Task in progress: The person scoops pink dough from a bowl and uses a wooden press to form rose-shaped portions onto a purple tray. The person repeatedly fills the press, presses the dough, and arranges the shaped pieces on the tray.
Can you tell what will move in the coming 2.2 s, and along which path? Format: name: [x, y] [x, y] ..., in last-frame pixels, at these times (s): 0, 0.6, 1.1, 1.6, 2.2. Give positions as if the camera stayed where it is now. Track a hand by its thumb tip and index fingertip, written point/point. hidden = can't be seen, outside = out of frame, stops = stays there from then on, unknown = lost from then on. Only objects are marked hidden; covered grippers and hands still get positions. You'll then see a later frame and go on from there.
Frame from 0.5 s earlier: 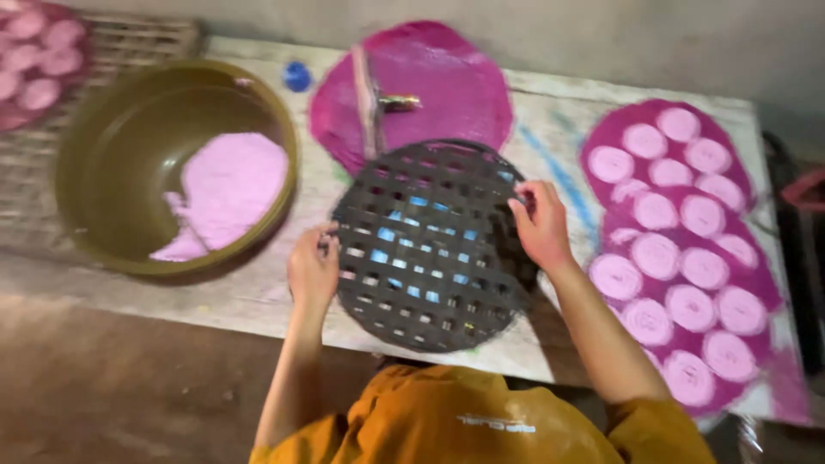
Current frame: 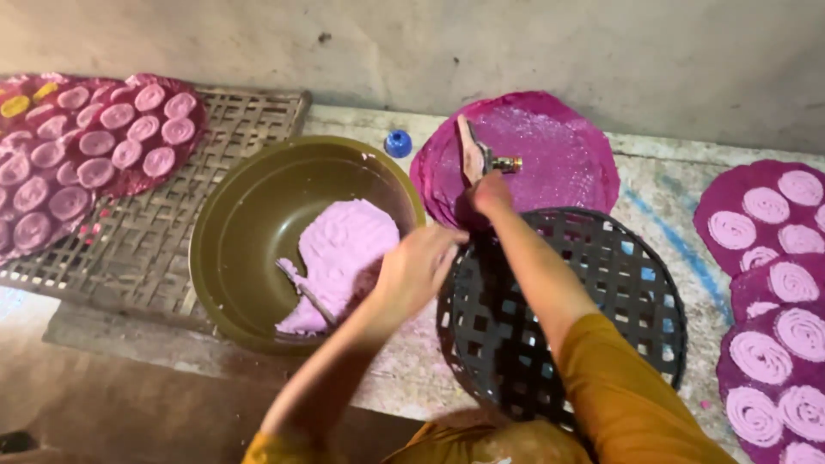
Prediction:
wooden dough press: [476, 160] [722, 339] [754, 406] [735, 370] [722, 354]
round purple sheet: [526, 160] [510, 172] [520, 139] [532, 192] [550, 271]
left hand: [450, 252]/[460, 239] [464, 203]/[465, 202] [474, 108]/[480, 106] unknown
right hand: [469, 182]/[492, 172] [681, 386]/[707, 364] [684, 408]/[718, 414] [664, 393]/[687, 395] [661, 380]/[686, 375]

